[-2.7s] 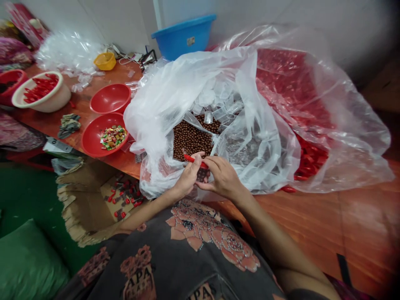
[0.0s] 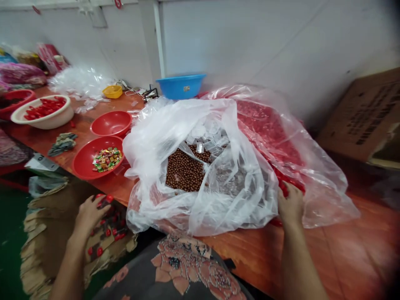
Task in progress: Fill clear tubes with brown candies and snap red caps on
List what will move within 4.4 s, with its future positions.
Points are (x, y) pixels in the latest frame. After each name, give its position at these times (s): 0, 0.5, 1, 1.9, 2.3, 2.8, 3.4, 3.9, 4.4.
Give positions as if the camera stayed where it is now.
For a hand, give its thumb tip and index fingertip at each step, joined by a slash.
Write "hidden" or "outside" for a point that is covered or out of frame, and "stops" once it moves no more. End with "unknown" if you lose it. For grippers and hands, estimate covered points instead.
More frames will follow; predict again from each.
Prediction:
clear plastic tube: hidden hidden (200, 149) (196, 172) (195, 171) (199, 184) (201, 189) (198, 197) (197, 198)
red hinged cap: hidden hidden hidden (303, 211) (244, 189) (213, 181) (210, 187) (200, 187) (205, 188)
left hand: (108, 202)/(105, 196) (199, 154)/(210, 155) (193, 155)/(195, 155) (197, 174)/(193, 172) (194, 177)/(194, 169) (202, 188)/(201, 180) (201, 192)/(202, 185) (197, 178)/(207, 183) (196, 177)/(207, 183)

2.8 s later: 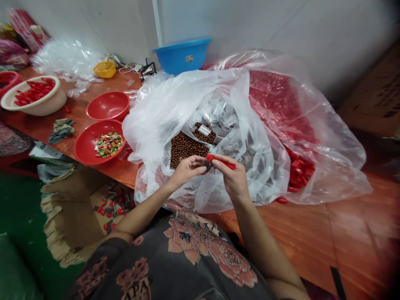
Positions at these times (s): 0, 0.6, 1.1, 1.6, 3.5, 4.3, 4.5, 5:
clear plastic tube: (205, 166) (207, 171) (204, 178) (203, 180) hidden hidden hidden hidden
red hinged cap: (220, 162) (217, 168) (206, 169) (211, 170) hidden hidden hidden hidden
red hinged cap: hidden hidden hidden hidden hidden (323, 171) (296, 172) (238, 165)
left hand: (208, 170)/(207, 162) (208, 174)/(208, 167) (203, 159)/(214, 165) (202, 159)/(213, 164) (210, 129)/(200, 130) (200, 157)/(197, 154) (201, 156)/(198, 152) (197, 160)/(197, 149)
right hand: (213, 161)/(212, 155) (209, 182)/(211, 161) (200, 184)/(203, 164) (218, 169)/(219, 160) (278, 165)/(277, 166) (309, 179)/(335, 162) (292, 180)/(295, 167) (239, 167)/(240, 153)

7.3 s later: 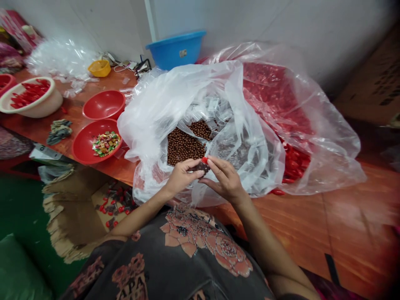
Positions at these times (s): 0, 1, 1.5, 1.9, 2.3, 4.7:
clear plastic tube: (201, 168) (201, 171) (201, 172) (200, 172) (201, 177) hidden
red hinged cap: (205, 160) (207, 167) (208, 168) (206, 166) (201, 167) hidden
left hand: (204, 172)/(206, 160) (204, 176)/(209, 166) (204, 177)/(208, 167) (205, 173)/(208, 165) (199, 158)/(209, 168) (211, 125)/(209, 127)
right hand: (203, 179)/(208, 162) (212, 173)/(211, 166) (213, 175)/(210, 169) (203, 182)/(207, 163) (197, 187)/(202, 162) (269, 159)/(269, 161)

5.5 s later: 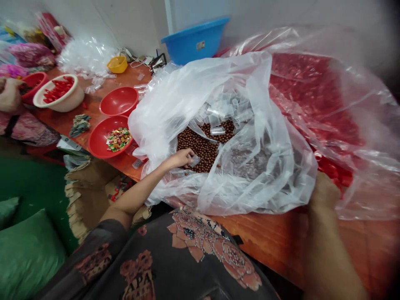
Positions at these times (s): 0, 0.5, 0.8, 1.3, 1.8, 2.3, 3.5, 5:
clear plastic tube: (194, 160) (206, 153) (209, 152) (206, 158) (210, 171) (209, 175) (201, 184) hidden
red hinged cap: hidden hidden (377, 182) (269, 161) (217, 158) (211, 165) (202, 174) hidden
left hand: (193, 163)/(196, 157) (208, 155)/(206, 151) (208, 155)/(208, 148) (204, 163)/(206, 155) (210, 174)/(212, 165) (211, 179)/(214, 169) (204, 166)/(218, 165) (173, 150)/(176, 146)

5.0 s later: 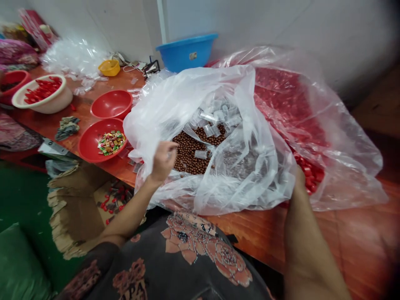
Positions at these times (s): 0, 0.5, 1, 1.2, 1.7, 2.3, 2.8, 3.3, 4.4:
clear plastic tube: (201, 154) (187, 159) (198, 152) (201, 152) (196, 155) (203, 167) (201, 171) (200, 177) (189, 190)
red hinged cap: hidden hidden hidden (331, 177) (279, 169) (215, 159) (207, 164) (209, 169) (190, 181)
left hand: (171, 152)/(174, 149) (189, 161)/(191, 157) (202, 156)/(200, 152) (202, 156)/(201, 149) (200, 159)/(200, 152) (204, 172)/(207, 162) (205, 169)/(207, 164) (200, 160)/(209, 163) (186, 171)/(194, 171)

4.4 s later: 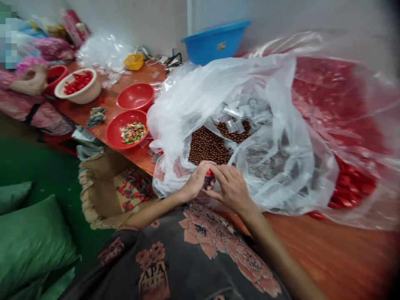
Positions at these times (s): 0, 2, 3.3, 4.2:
clear plastic tube: hidden (216, 152) (223, 160) (223, 163)
left hand: (207, 163)/(213, 165) (218, 150)/(216, 152) (224, 165)/(227, 155) (224, 168)/(230, 159)

